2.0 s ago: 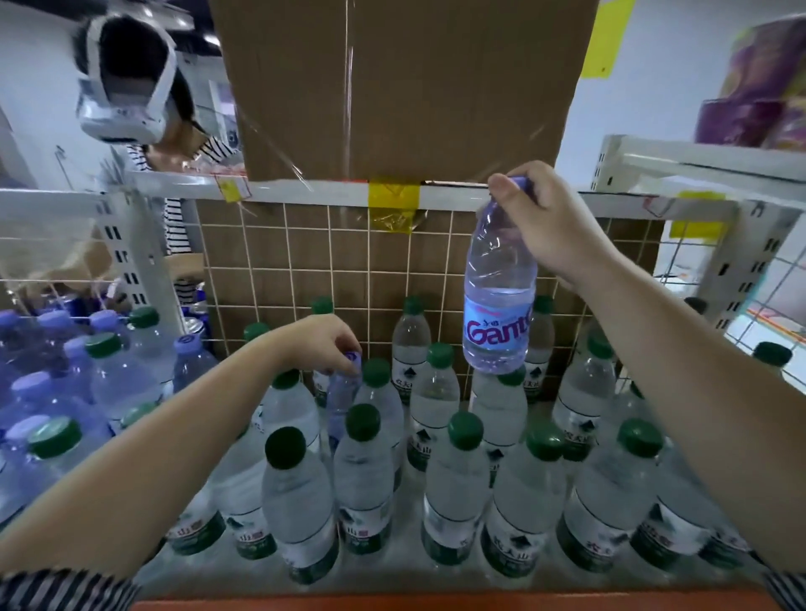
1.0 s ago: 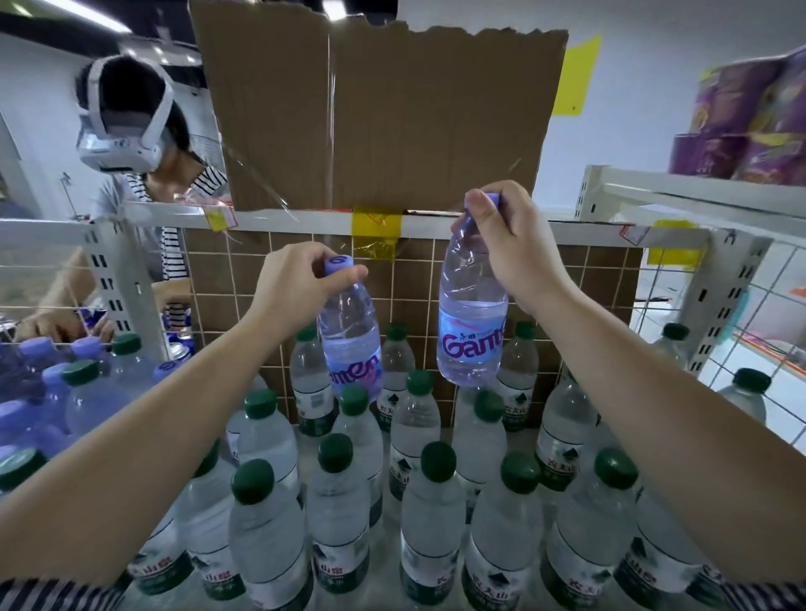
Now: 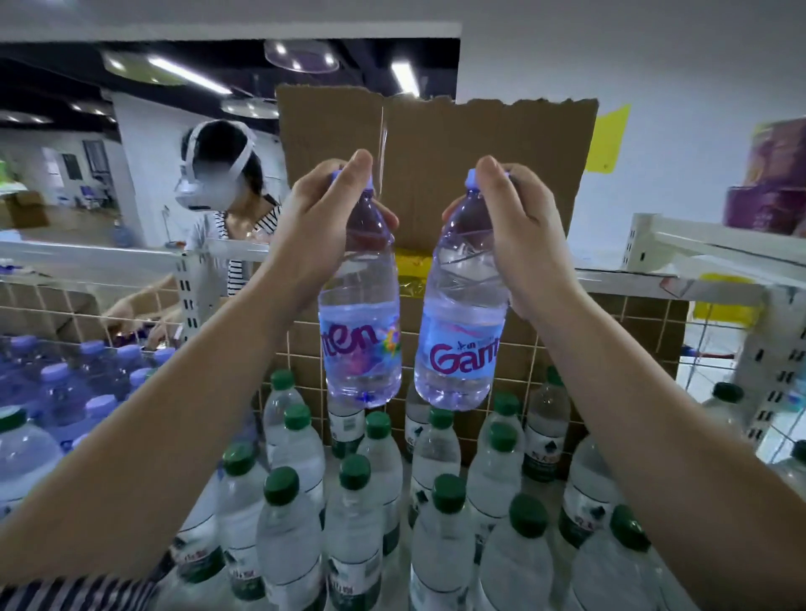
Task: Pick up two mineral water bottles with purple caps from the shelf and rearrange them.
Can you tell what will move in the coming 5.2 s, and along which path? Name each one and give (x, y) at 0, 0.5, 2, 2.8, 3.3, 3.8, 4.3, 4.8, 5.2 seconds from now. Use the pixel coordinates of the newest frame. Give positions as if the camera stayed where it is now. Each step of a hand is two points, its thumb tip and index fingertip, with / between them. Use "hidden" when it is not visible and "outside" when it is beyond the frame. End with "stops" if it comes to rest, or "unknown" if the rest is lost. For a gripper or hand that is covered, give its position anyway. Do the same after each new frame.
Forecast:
purple-capped water bottle: (461, 300) (162, 513) outside outside outside outside outside stops
purple-capped water bottle: (360, 302) outside outside outside outside outside outside outside outside
left hand: (363, 152)/(371, 195) outside/(53, 380) outside outside outside outside outside outside outside
right hand: (480, 162)/(465, 192) (144, 320)/(145, 365) outside outside outside outside outside stops

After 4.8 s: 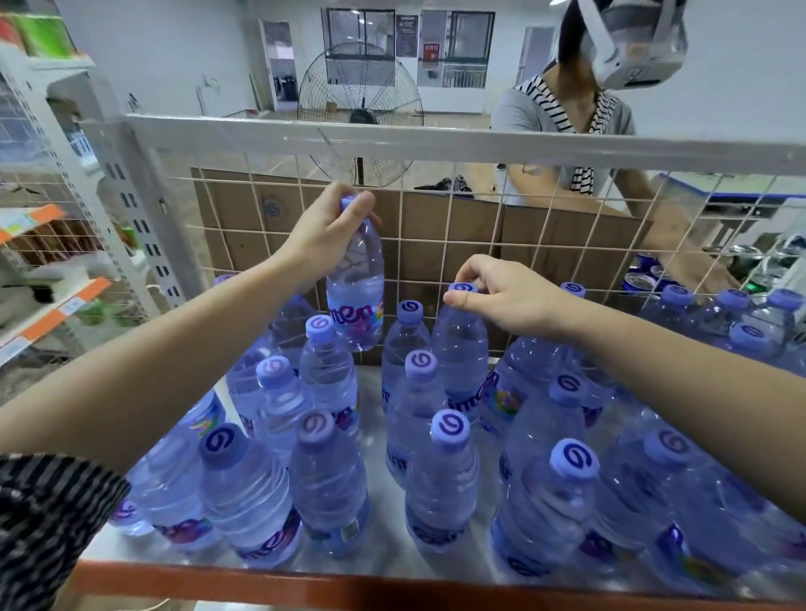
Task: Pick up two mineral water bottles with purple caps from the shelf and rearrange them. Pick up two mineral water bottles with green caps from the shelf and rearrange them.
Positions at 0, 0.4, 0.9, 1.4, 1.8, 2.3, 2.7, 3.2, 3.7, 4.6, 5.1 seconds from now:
purple-capped water bottle: (355, 277) (358, 334) (360, 345) (360, 345) (360, 345) (360, 345) (360, 345) (360, 345) hidden hidden hidden
purple-capped water bottle: (404, 346) (404, 346) (403, 349) (384, 363) (384, 369) (384, 369) (384, 369) (384, 369) hidden hidden hidden
left hand: (368, 193)/(367, 205) (371, 291)/(356, 287) (420, 332)/(410, 316) (400, 331)/(394, 312) (422, 270)/(424, 277) (419, 302)/(416, 308) (423, 299)/(409, 314) (497, 282)/(498, 280) outside outside outside
right hand: (442, 290)/(456, 287) (443, 290)/(455, 286) (444, 291)/(457, 287) (430, 324)/(445, 316) (452, 302)/(460, 304) (536, 317)/(542, 309) (488, 328)/(500, 323) (557, 308)/(553, 305) outside outside outside

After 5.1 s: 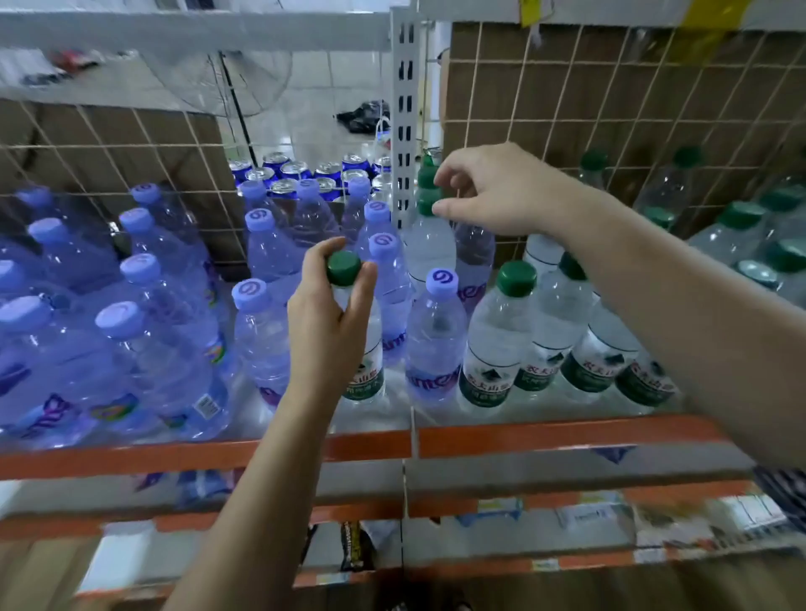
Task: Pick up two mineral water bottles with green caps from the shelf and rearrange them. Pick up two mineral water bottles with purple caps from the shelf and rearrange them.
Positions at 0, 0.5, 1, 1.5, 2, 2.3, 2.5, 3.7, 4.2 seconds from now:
green-capped water bottle: (358, 330) (355, 315) (427, 125) (783, 23) (780, 112) (730, 169) (695, 198) (662, 215) (662, 215)
green-capped water bottle: (429, 246) (431, 240) (519, 142) outside outside outside (790, 164) outside hidden
left hand: (368, 262)/(347, 246) (358, 239)/(351, 259) outside/(462, 18) outside outside/(787, 35) (757, 101)/(725, 129) (720, 150)/(686, 173) (691, 126)/(664, 124) (473, 157)/(467, 156)
right hand: (433, 204)/(437, 182) (414, 226)/(439, 212) (538, 42)/(538, 61) outside outside outside (776, 103)/(760, 102) (762, 109)/(728, 117) (562, 131)/(546, 136)

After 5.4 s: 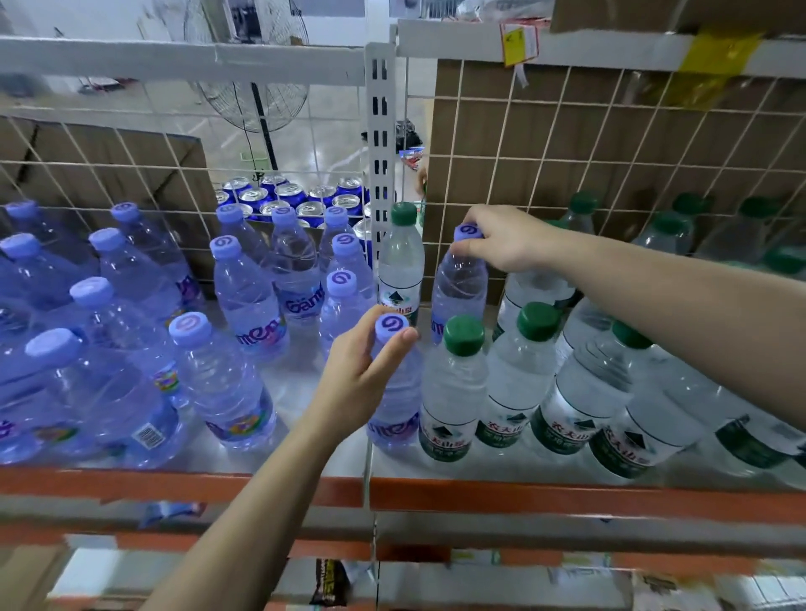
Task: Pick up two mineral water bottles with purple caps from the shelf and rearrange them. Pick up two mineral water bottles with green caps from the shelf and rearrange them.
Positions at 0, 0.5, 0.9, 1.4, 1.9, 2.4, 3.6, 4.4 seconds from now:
purple-capped water bottle: (394, 384) (382, 346) (209, 260) (34, 212) (111, 288) (155, 322) (159, 348) hidden
purple-capped water bottle: (458, 285) (463, 216) (379, 141) (179, 214) (219, 286) (231, 308) (229, 324) hidden
green-capped water bottle: (525, 296) (525, 296) (525, 296) (525, 296) (525, 296) (525, 296) (525, 296) (532, 280)
left hand: (414, 325)/(409, 338) (382, 245)/(392, 271) (188, 76)/(216, 129) (57, 84)/(73, 116) (146, 203)/(164, 226) (192, 262)/(193, 269) (293, 191)/(309, 193) (426, 213)/(404, 207)
right hand: (445, 246)/(465, 237) (450, 126)/(469, 130) outside (173, 86)/(198, 98) (211, 227)/(230, 236) (230, 273)/(238, 274) (373, 149)/(361, 161) (522, 234)/(517, 228)

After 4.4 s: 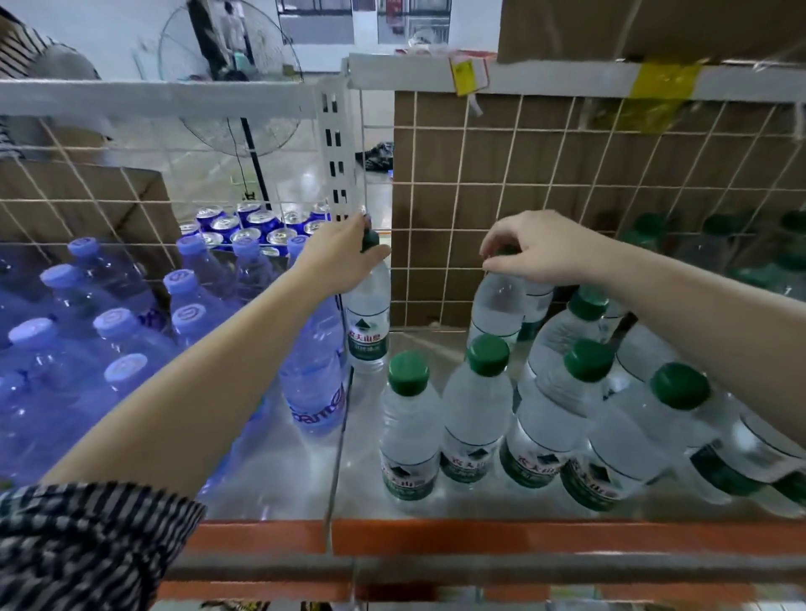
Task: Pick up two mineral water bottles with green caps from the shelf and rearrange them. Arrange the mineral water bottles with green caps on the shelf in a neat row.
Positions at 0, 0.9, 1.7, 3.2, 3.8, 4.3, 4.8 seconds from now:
green-capped water bottle: (366, 302) (468, 305) (476, 308) hidden hidden hidden hidden
green-capped water bottle: (496, 306) (521, 307) (532, 317) hidden hidden hidden hidden
left hand: (386, 243)/(365, 236) (494, 253)/(481, 247) (507, 229)/(506, 236) outside outside outside (803, 241)/(788, 221)
right hand: (480, 262)/(477, 255) (507, 255)/(509, 249) (557, 207)/(544, 229) outside outside outside outside

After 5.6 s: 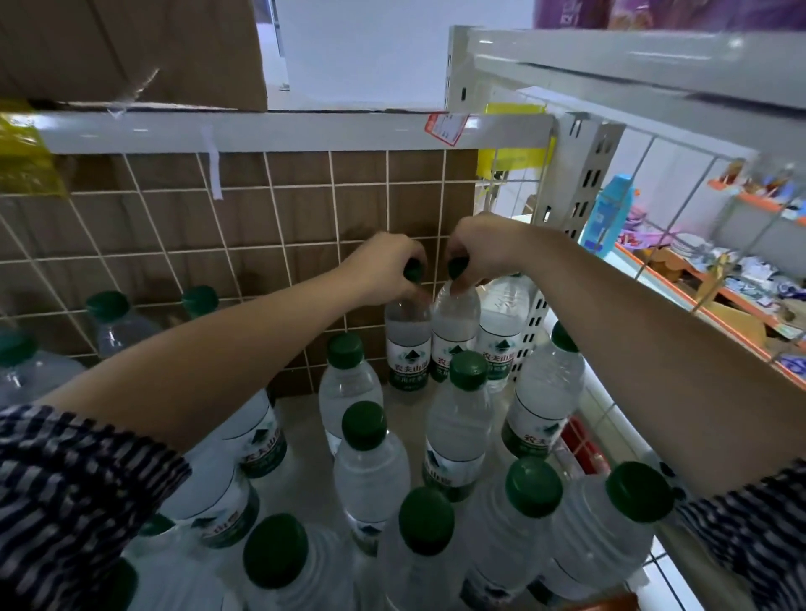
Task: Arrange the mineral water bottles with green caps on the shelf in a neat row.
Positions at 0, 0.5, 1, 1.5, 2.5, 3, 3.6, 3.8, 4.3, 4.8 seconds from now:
green-capped water bottle: (455, 321) (478, 333) (478, 333) hidden hidden hidden hidden hidden hidden hidden
green-capped water bottle: (458, 426) (458, 426) (476, 427) (467, 362) stops
green-capped water bottle: (544, 393) (544, 393) (545, 391) (527, 361) (513, 366) stops
green-capped water bottle: (348, 393) (348, 393) (348, 393) (348, 393) (348, 393) (354, 394) (410, 367) (409, 366) (410, 366) (388, 370)
green-capped water bottle: (249, 426) (249, 426) (249, 426) (249, 426) (249, 426) (228, 414) (350, 370) (354, 366) (355, 369) (349, 375)
left hand: (428, 294)/(425, 263) (456, 296)/(459, 277) (483, 394)/(510, 352) (492, 324)/(466, 296) (278, 306)/(283, 282) (260, 373)/(239, 353) (369, 340)/(367, 310) (375, 336)/(371, 306) (367, 342)/(380, 307) (163, 279)/(170, 262)
right hand: (450, 294)/(458, 281) (502, 291)/(499, 275) (537, 347)/(531, 323) (523, 325)/(518, 288) (329, 350)/(315, 324) (353, 356)/(361, 339) (414, 333)/(410, 311) (407, 334)/(413, 314) (406, 333)/(410, 311) (237, 288)/(213, 266)

